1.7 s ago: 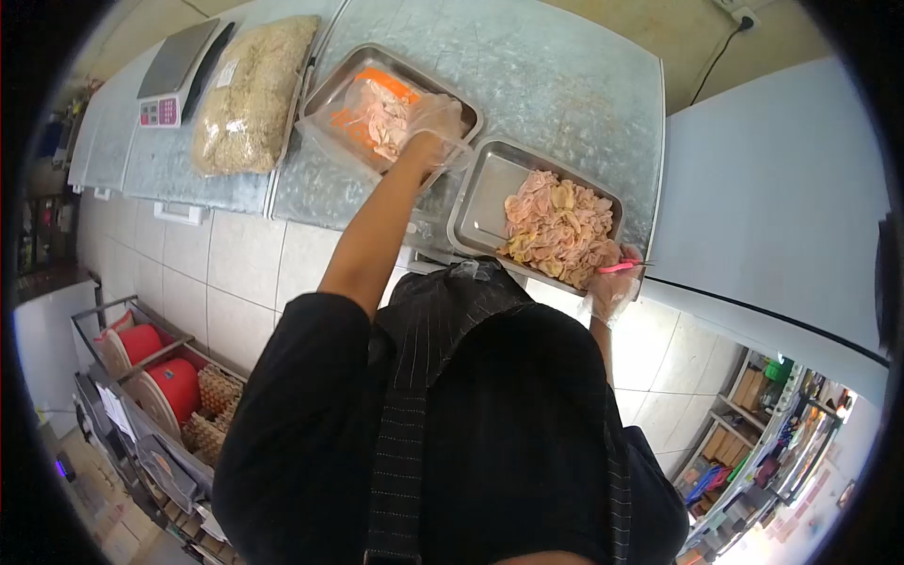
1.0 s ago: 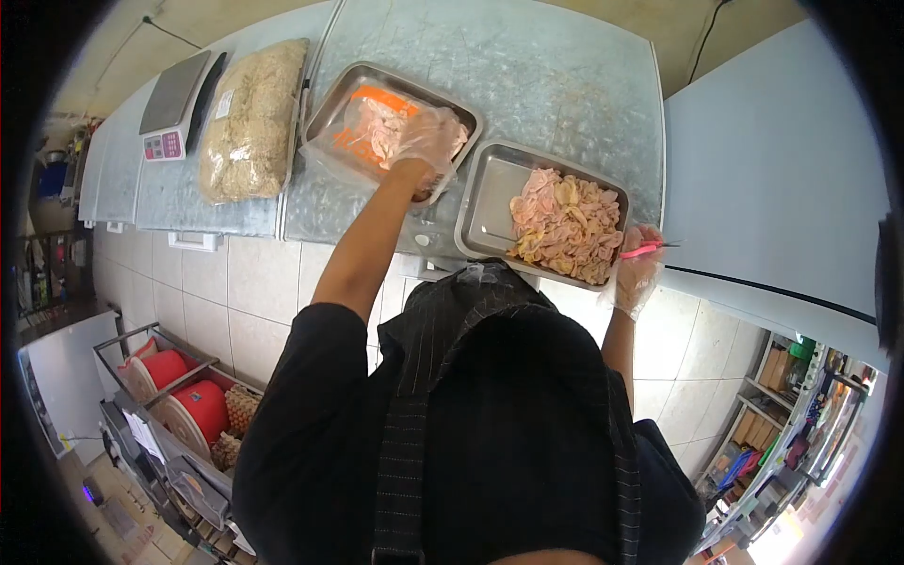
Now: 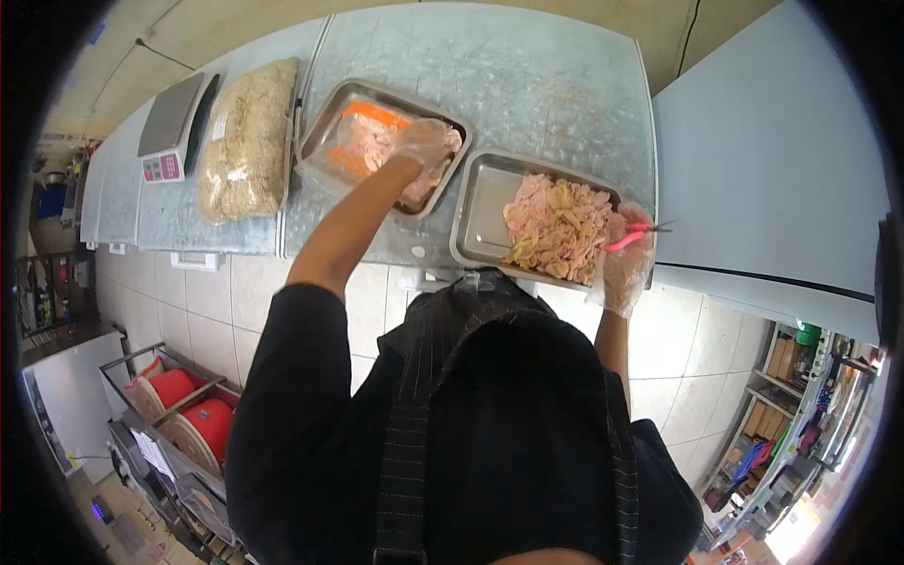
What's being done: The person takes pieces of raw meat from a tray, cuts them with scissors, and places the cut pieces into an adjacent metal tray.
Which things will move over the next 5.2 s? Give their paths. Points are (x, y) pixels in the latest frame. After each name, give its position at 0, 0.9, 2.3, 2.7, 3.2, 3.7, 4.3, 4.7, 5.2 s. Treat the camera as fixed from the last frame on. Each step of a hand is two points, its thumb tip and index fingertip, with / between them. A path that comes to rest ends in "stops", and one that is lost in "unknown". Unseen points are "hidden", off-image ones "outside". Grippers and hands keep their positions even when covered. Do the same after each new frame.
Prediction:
pink-handled scissors: (638, 233) (456, 91) (414, 140) (427, 143) (432, 133) (438, 135) (455, 147) (435, 142) (534, 133)
piece of raw chicken skin: hidden (414, 128) (398, 137) (404, 145) (410, 138) (405, 141) (316, 104) (360, 120) (482, 148)
left hand: (450, 141)/(439, 144) (405, 137)/(413, 123) (396, 136)/(406, 151) (378, 137)/(405, 133) (377, 115)/(398, 129) (373, 116)/(385, 123) (286, 89)/(313, 90) (330, 91)/(334, 80) (412, 126)/(413, 123)
right hand: (616, 216)/(628, 210) (428, 111)/(434, 99) (409, 142)/(418, 139) (418, 147)/(434, 145) (406, 160)/(416, 145) (406, 153)/(416, 140) (430, 157)/(439, 154) (421, 147)/(434, 115) (497, 139)/(506, 137)

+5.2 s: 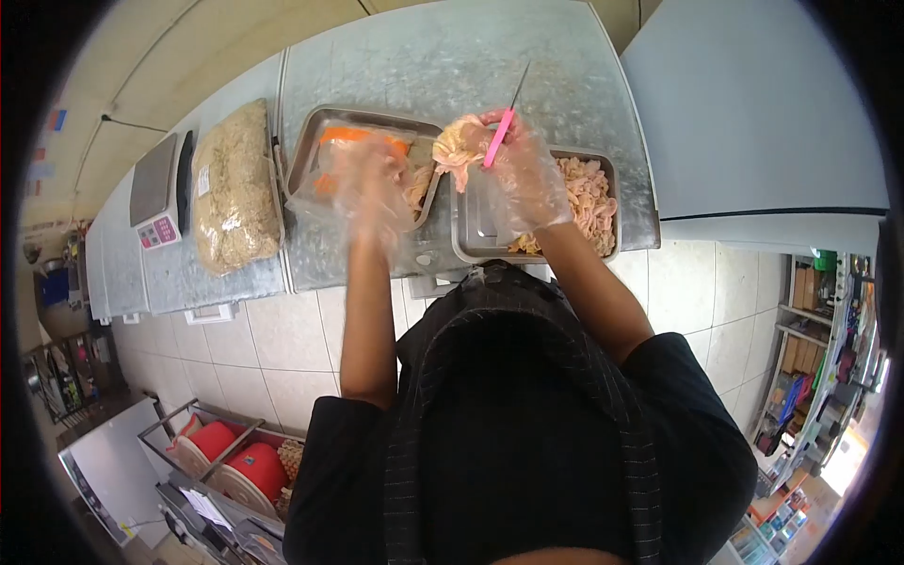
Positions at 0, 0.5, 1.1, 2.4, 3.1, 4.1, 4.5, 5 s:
pink-handled scissors: (507, 119) (535, 148) (539, 155) (573, 175) (536, 163) (537, 187) (522, 165) (555, 169)
piece of raw chicken skin: (459, 145) (480, 159) (490, 173) (507, 197) (509, 174) (494, 191) (507, 185) (511, 190)
left hand: (385, 141)/(387, 136) (491, 178)/(488, 170) (487, 191)/(488, 182) (522, 160)/(527, 165) (515, 185)/(507, 168) (475, 166)/(480, 168) (517, 176)/(516, 180) (500, 173)/(491, 180)
right hand: (472, 133)/(480, 130) (501, 155)/(501, 156) (506, 169)/(505, 165) (559, 184)/(563, 161) (534, 185)/(536, 174) (516, 201)/(512, 201) (529, 180)/(528, 181) (536, 174)/(531, 176)

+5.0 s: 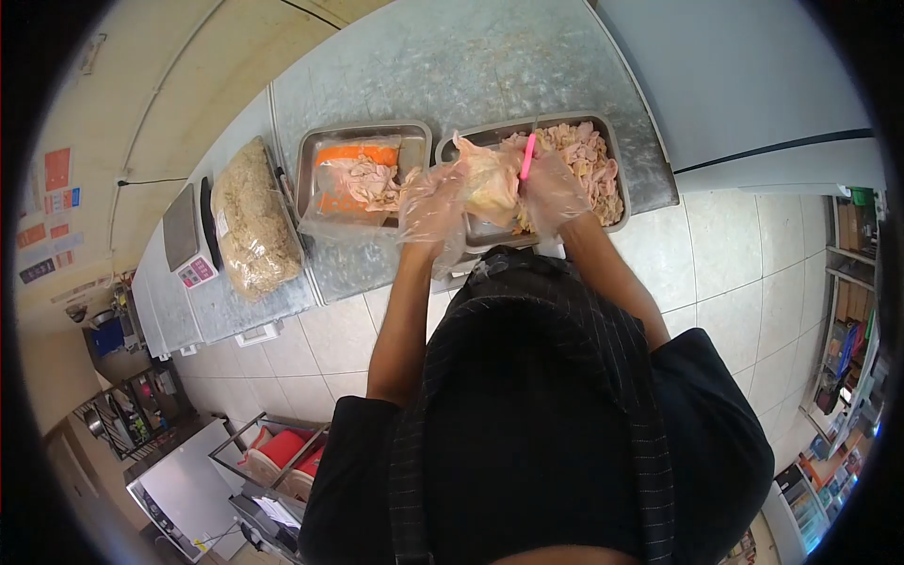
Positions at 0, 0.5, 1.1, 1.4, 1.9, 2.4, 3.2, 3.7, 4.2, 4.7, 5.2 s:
pink-handled scissors: (531, 144) (542, 135) (495, 103) (538, 133) (505, 244) (487, 220) (472, 193) (477, 198) (489, 194) (467, 204) (464, 224)
piece of raw chicken skin: (487, 177) (477, 161) (452, 152) (470, 157) (424, 136) (443, 140) (408, 144) (414, 155) (421, 149) (408, 151) (424, 156)
left hand: (467, 164)/(467, 170) (487, 171)/(480, 170) (453, 147)/(467, 132) (434, 130)/(449, 131) (443, 145)/(426, 129) (448, 140)/(432, 132) (422, 153)/(399, 144) (413, 161)/(392, 152) (407, 144)/(389, 135) (421, 154)/(398, 140) (416, 160)/(390, 140)
right hand: (510, 154)/(508, 157) (515, 137)/(518, 117) (465, 124)/(468, 122) (516, 152)/(514, 136) (503, 255)/(508, 218) (481, 237)/(477, 240) (463, 219)/(475, 224) (477, 235)/(486, 238) (486, 207)/(482, 236) (460, 240)/(461, 238) (462, 270)/(460, 254)

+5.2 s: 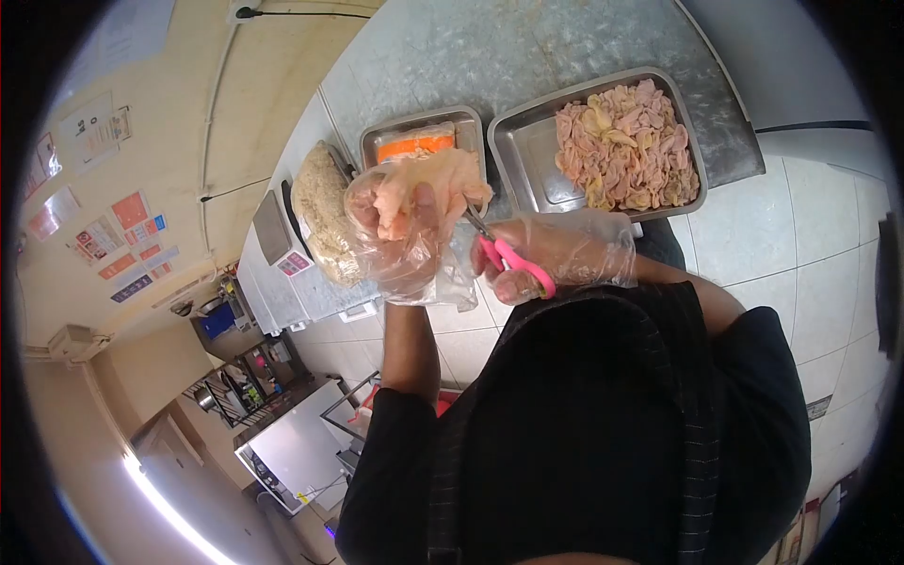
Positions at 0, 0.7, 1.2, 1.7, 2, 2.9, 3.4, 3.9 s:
pink-handled scissors: (493, 243) (479, 214) (485, 211) (484, 219) (489, 223) (562, 212) (524, 236) (494, 213)
piece of raw chicken skin: (435, 184) (423, 170) (442, 167) (452, 171) (458, 177) (479, 156) (488, 162) (458, 198)
left hand: (426, 192)/(398, 174) (388, 203)/(351, 172) (436, 183)/(414, 143) (458, 194)/(448, 168) (469, 217)/(465, 197) (455, 165)/(449, 152) (456, 149)/(449, 137) (446, 171)/(460, 130)
right hand: (486, 297)/(496, 270) (478, 299)/(481, 235) (483, 292)/(483, 233) (483, 277)/(503, 267) (487, 256)/(510, 274) (585, 199)/(569, 261) (517, 268)/(515, 276) (484, 284)/(489, 247)

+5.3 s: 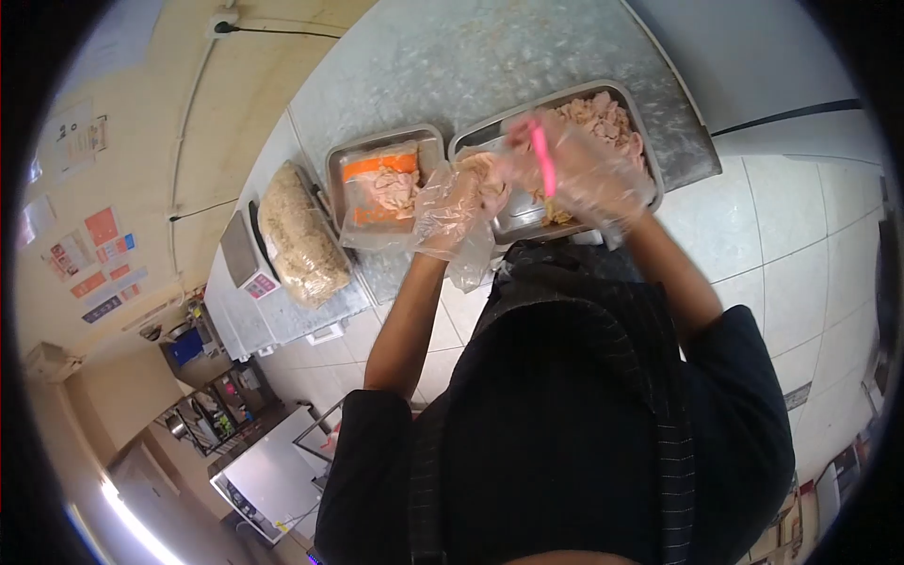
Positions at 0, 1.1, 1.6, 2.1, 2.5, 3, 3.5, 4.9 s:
pink-handled scissors: (538, 141) (567, 128) (478, 191) (445, 238) (431, 217) (445, 210) (447, 224) (660, 136)
piece of raw chicken skin: (487, 172) (499, 144) (478, 130) (421, 156) (412, 157) (421, 160) (427, 184) hidden
left hand: (464, 169)/(469, 170) (457, 131)/(459, 133) (450, 141)/(437, 127) (406, 177)/(394, 114) (397, 204)/(424, 163) (429, 188)/(430, 172) (440, 218)/(440, 197) (417, 202)/(410, 197)
right hand: (507, 161)/(524, 146) (532, 139)/(546, 125) (463, 233)/(469, 232) (443, 295)/(447, 266) (430, 293)/(432, 256) (445, 255)/(455, 263) (473, 238)/(478, 281) (628, 124)/(647, 107)

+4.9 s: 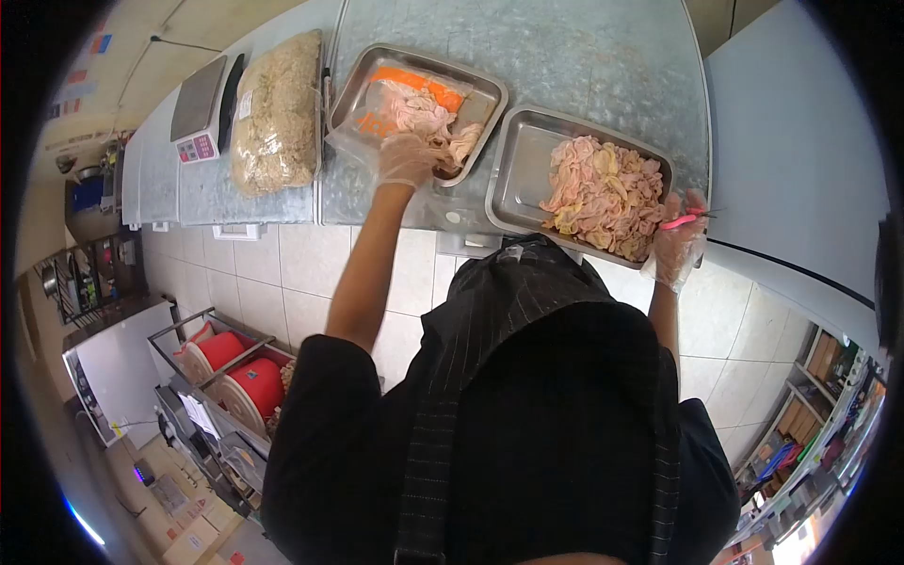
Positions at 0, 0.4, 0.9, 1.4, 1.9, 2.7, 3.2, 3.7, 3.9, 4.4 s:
pink-handled scissors: (688, 219) (696, 178) (460, 90) (451, 87) (469, 92) (568, 130) (593, 171) (655, 179) (636, 151) (650, 127)
piece of raw chicken skin: (421, 119) (422, 121) (412, 120) (423, 107) (450, 112) (525, 155) (545, 167) (596, 162) (657, 141) (573, 145)
left hand: (441, 141)/(435, 133) (418, 130)/(422, 109) (414, 126)/(417, 114) (394, 121)/(397, 117) (356, 103)/(366, 97) (513, 162)/(503, 150) (542, 163)/(558, 161) (499, 146)/(499, 160) (511, 149)/(513, 156) (552, 152)/(551, 154)
right hand: (673, 196)/(690, 193) (675, 157)/(680, 143) (435, 108)/(446, 88) (421, 111)/(435, 105) (434, 112)/(451, 109) (527, 145)/(531, 131) (558, 180)/(568, 166) (616, 162)/(623, 161) (606, 157)/(614, 151) (615, 133)/(617, 123)

